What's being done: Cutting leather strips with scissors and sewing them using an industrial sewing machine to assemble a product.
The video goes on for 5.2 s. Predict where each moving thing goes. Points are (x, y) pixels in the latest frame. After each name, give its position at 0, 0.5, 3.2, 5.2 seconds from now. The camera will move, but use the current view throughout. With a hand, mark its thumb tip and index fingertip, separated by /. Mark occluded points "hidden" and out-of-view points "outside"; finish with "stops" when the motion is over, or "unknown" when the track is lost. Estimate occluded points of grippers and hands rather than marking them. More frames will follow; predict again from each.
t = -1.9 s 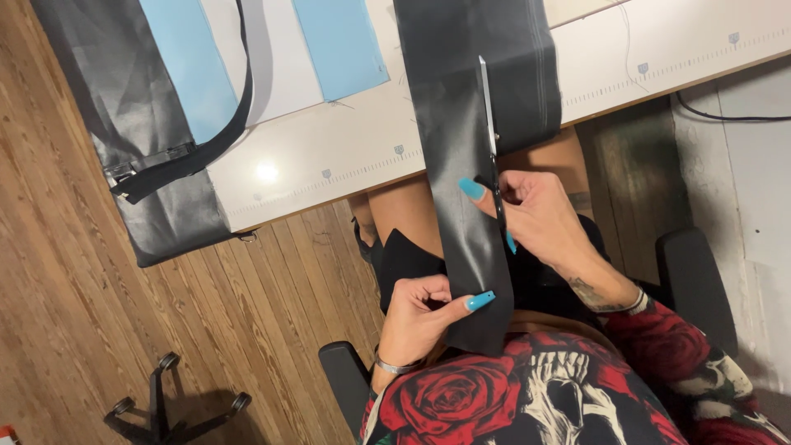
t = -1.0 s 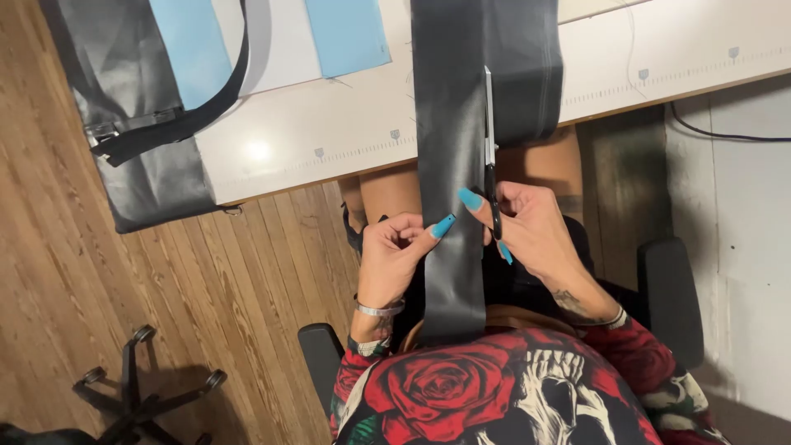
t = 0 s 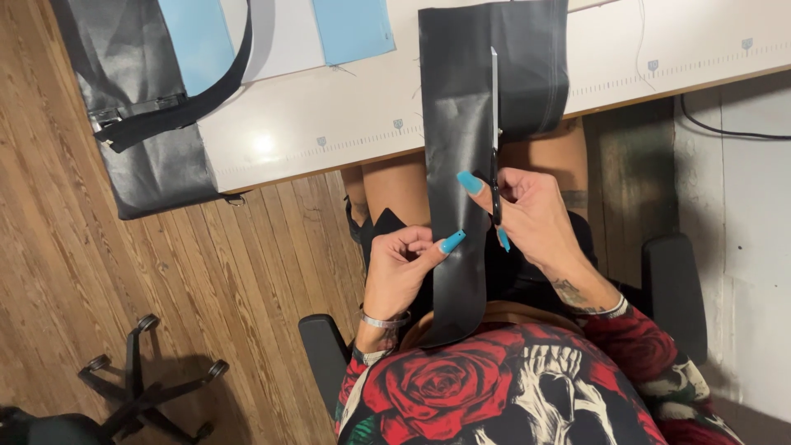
black leather piece slit into strips: (473, 124) (473, 124) (418, 69) (369, 28)
left hand: (447, 243)/(445, 244) (446, 247)/(443, 248) (384, 195)/(381, 190) (318, 200)/(310, 148)
right hand: (466, 178)/(489, 210) (470, 177)/(490, 206) outside unknown

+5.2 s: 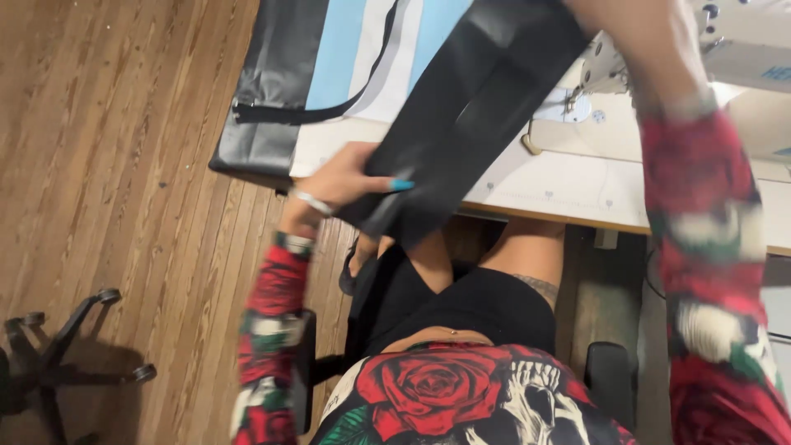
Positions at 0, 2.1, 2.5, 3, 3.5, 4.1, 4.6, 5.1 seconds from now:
black leather piece slit into strips: (467, 114) (476, 149) (477, 144) (477, 144) (477, 144) (477, 144) (477, 144) (491, 124)
black-handled scissors: hidden hidden (617, 239) (554, 207) (548, 202) (550, 193) (541, 222) hidden
left hand: (407, 186)/(411, 158) (550, 178)/(570, 142) (548, 176)/(568, 142) (547, 177)/(565, 136) (549, 175)/(565, 136) (551, 172)/(563, 138) (546, 176)/(561, 141) (529, 185)/(541, 156)

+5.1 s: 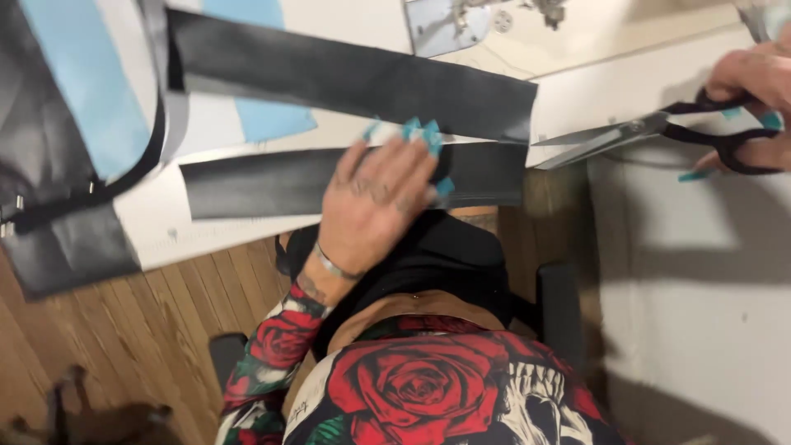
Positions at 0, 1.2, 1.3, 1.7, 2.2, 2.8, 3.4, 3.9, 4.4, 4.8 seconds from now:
black leather piece slit into strips: (358, 105) (400, 183) (398, 179) (355, 134) (359, 173) (352, 173) (330, 180) (327, 174) stops
black-handled scissors: hidden (526, 183) (515, 193) (492, 180) (502, 192) (465, 188) (461, 180) (454, 174) stops
left hand: (439, 185)/(441, 147) (348, 229)/(336, 209) (348, 204)/(332, 189) (285, 244)/(279, 263) (362, 266)/(367, 269) (347, 269)/(343, 283) (322, 270)/(318, 288) (312, 258)/(314, 279) (315, 255)/(307, 276) (314, 261)/(302, 285)

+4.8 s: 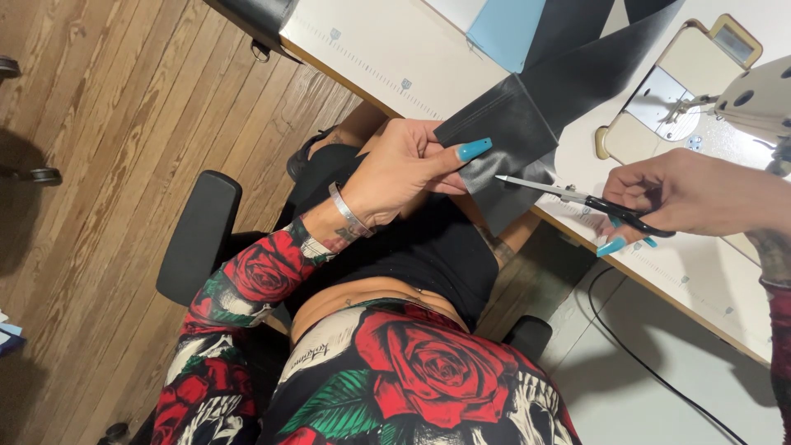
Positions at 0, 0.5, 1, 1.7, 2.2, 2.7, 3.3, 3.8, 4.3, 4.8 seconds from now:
black leather piece slit into strips: (541, 99) (541, 100) (608, 36) (499, 5) (570, 40) (580, 31) (553, 57) (579, 75) (621, 73) (628, 78)
black-handled scissors: (578, 198) (580, 201) (576, 214) (720, 280) (728, 254) (733, 233) (730, 253) (751, 225) stops
left hand: (477, 149)/(436, 159) (468, 151)/(452, 158) (608, 66)/outside outside outside (541, 105)/(568, 35) (493, 154)/(518, 96) (460, 176)/(496, 120) (510, 182)/(532, 170) (566, 262)/(601, 245)
right hand: (614, 241)/(645, 211) (621, 250)/(647, 220) (566, 250)/(602, 255) (702, 313)/(740, 314) unknown

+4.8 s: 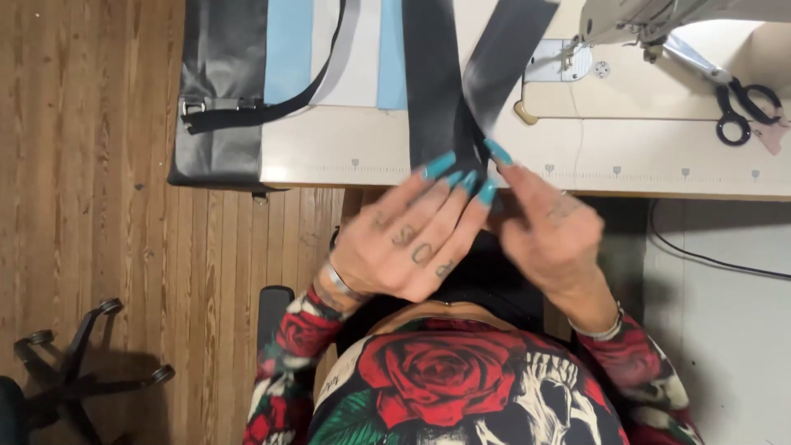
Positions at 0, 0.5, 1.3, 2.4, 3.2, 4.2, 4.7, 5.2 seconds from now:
black leather piece slit into strips: (457, 87) (480, 117) (362, 94) (539, 112) (484, 104) (492, 120) (485, 123) (492, 122)
right hand: (516, 208)/(511, 165) (602, 104)/outside (386, 127)/(377, 67) (580, 161)/(579, 143) (471, 158)/(491, 110) (511, 152)/(507, 151) (506, 153)/(510, 147) (508, 159)/(516, 150)

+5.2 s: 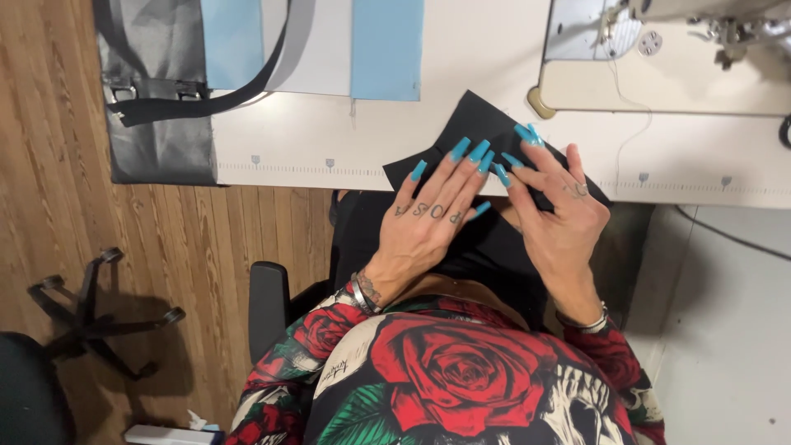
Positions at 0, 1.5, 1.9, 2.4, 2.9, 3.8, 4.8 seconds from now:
black leather piece slit into strips: (488, 133) (602, 73) (586, 76) (599, 87) (594, 77) (595, 55) (590, 66)
left hand: (480, 211)/(485, 171) (499, 104)/(523, 63) (504, 112)/(529, 68) (559, 150)/(564, 87) (573, 147)/(569, 77) (543, 141)/(559, 67) (523, 79)/(568, 52)
right hand: (505, 179)/(517, 169) (685, 211)/(720, 183) (729, 216)/(726, 204) (748, 215)/(752, 229) (583, 201)/(580, 176) (567, 174)/(581, 139) (551, 157)/(564, 115)

